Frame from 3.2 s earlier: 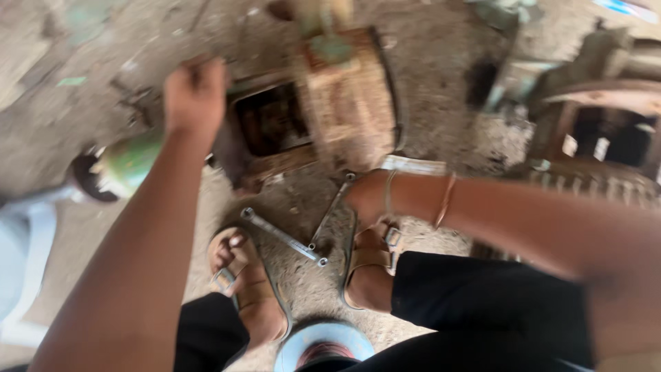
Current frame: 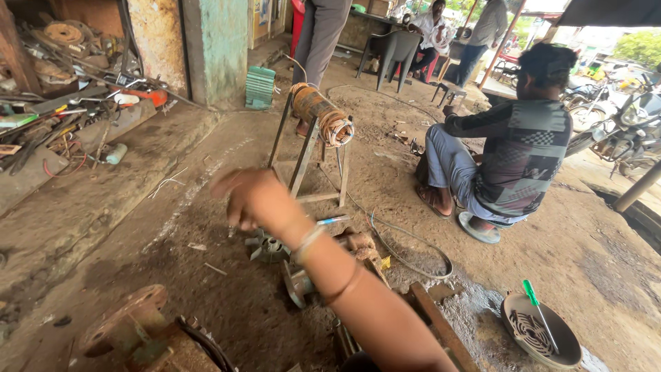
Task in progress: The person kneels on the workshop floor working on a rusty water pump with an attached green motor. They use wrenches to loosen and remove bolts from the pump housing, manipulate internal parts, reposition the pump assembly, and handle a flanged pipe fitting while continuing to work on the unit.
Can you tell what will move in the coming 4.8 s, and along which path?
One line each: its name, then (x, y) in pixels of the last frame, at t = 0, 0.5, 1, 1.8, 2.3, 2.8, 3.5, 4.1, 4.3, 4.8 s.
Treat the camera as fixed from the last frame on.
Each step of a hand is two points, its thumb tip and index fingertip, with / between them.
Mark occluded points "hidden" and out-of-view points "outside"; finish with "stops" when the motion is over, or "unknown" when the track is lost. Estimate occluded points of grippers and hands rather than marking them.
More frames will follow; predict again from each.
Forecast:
small steel spanner: (233, 227) (294, 230) stops
right hand: (227, 202)/(228, 196) (278, 300)/(291, 295) outside outside outside outside outside outside outside outside

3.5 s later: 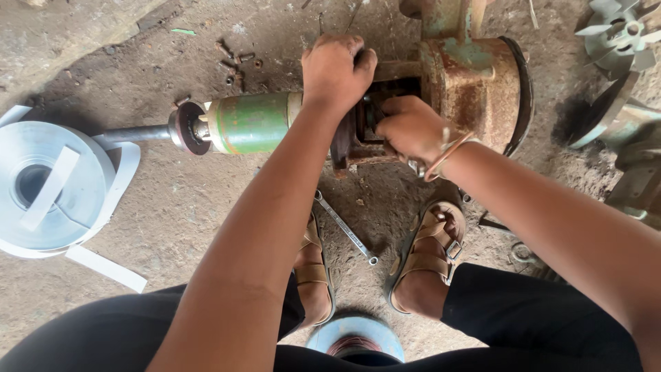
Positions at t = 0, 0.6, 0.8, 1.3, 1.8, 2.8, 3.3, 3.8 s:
double-ended offset ring spanner: (398, 145) (408, 142) (430, 126) (452, 85) (438, 88) (415, 77) (392, 52) (401, 86)
left hand: (369, 52)/(360, 44) (372, 48)/(367, 41) (370, 48)/(366, 51) (371, 34)/(362, 33) (369, 39)/(361, 36) (369, 40)/(360, 37) (349, 26)/(350, 45) (340, 20)/(353, 54)
right hand: (381, 132)/(380, 120) (386, 129)/(396, 137) (410, 128)/(417, 133) (439, 97)/(452, 111) (414, 97)/(404, 92) (383, 78)/(380, 88) (374, 57)/(379, 68) (373, 80)/(365, 82)

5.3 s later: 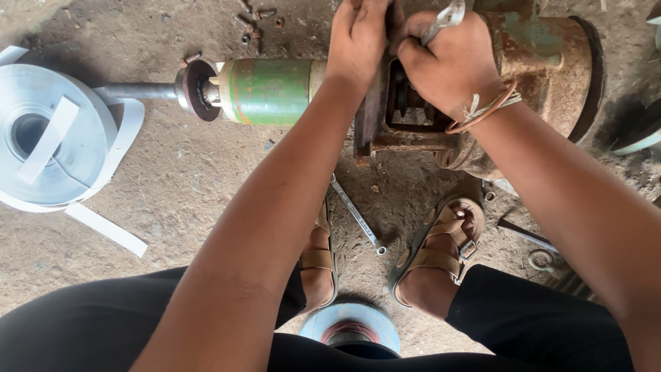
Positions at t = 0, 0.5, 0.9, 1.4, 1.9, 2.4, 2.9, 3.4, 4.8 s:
double-ended offset ring spanner: (431, 36) (430, 40) (431, 49) (411, 146) (422, 125) (417, 96) (435, 26) (433, 43) (413, 141)
right hand: (414, 44)/(412, 49) (416, 45)/(405, 48) (412, 47)/(402, 55) (402, 129)/(392, 115) (405, 98)/(397, 91) (402, 74)/(402, 79) (419, 35)/(421, 46) (414, 40)/(408, 49) (403, 136)/(400, 121)

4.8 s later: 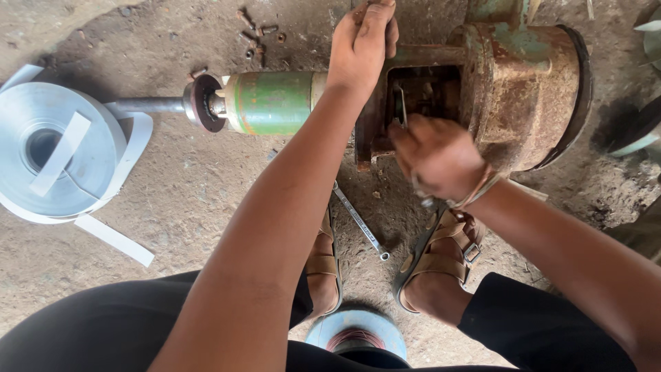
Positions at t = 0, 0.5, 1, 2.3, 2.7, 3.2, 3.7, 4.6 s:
double-ended offset ring spanner: (410, 145) (457, 36) (430, 40) (416, 103) (424, 105) (431, 108) (427, 110) (454, 87)
left hand: (385, 1)/(388, 34) (386, 4)/(390, 34) (380, 7)/(395, 8) (389, 2)/(396, 21) (389, 4)/(395, 25) (390, 4)/(395, 31) (391, 3)/(396, 31) outside
right hand: (400, 140)/(397, 126) (427, 45)/(420, 61) (423, 27)/(415, 31) (402, 93)/(400, 90) (401, 83)/(403, 91) (407, 80)/(406, 87) (406, 76)/(403, 85) (430, 61)/(435, 69)

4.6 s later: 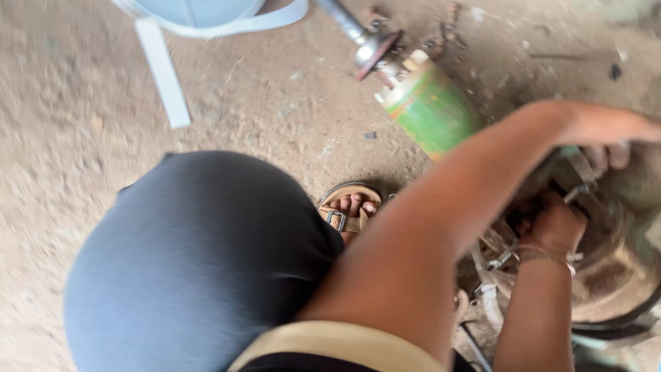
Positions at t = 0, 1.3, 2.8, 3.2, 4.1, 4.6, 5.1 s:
double-ended offset ring spanner: (542, 222) (552, 226) (562, 225) (557, 222) (495, 218) (501, 219) (496, 217)
left hand: outside/(655, 151) outside outside outside (611, 127)/(577, 160) (599, 130)/(567, 156) (599, 126)/(566, 155)
right hand: (542, 190)/(541, 199) (557, 193)/(551, 198) (557, 195)/(553, 197) (553, 193)/(553, 202) (518, 185)/(504, 194) (520, 188)/(518, 189) (518, 187)/(512, 192)

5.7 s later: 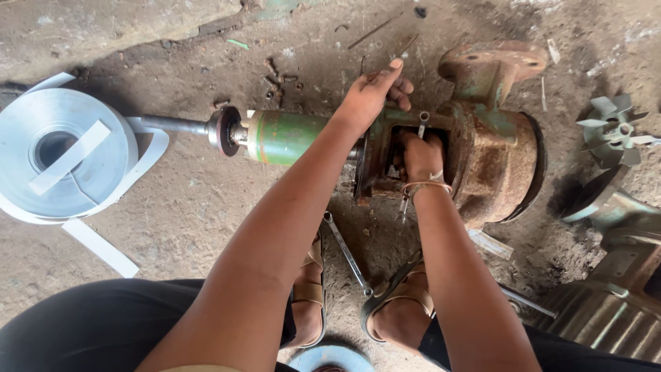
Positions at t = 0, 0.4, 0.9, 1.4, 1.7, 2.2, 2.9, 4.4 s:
double-ended offset ring spanner: (414, 165) (416, 169) (420, 167) (419, 170) (419, 172) (417, 171) (417, 171) (471, 131)
left hand: (397, 63)/(405, 92) (401, 66)/(406, 94) (403, 67)/(408, 93) (402, 70)/(405, 95) (404, 74)/(407, 95) (403, 75)/(405, 93) (406, 72)/(407, 93) (409, 77)/(408, 85)
right hand: (406, 137)/(406, 141) (405, 139)/(408, 141) (408, 135)/(409, 141) (406, 139)/(408, 140) (406, 141)/(407, 141) (409, 136)/(410, 146) (409, 136)/(408, 141) (449, 83)/(453, 89)

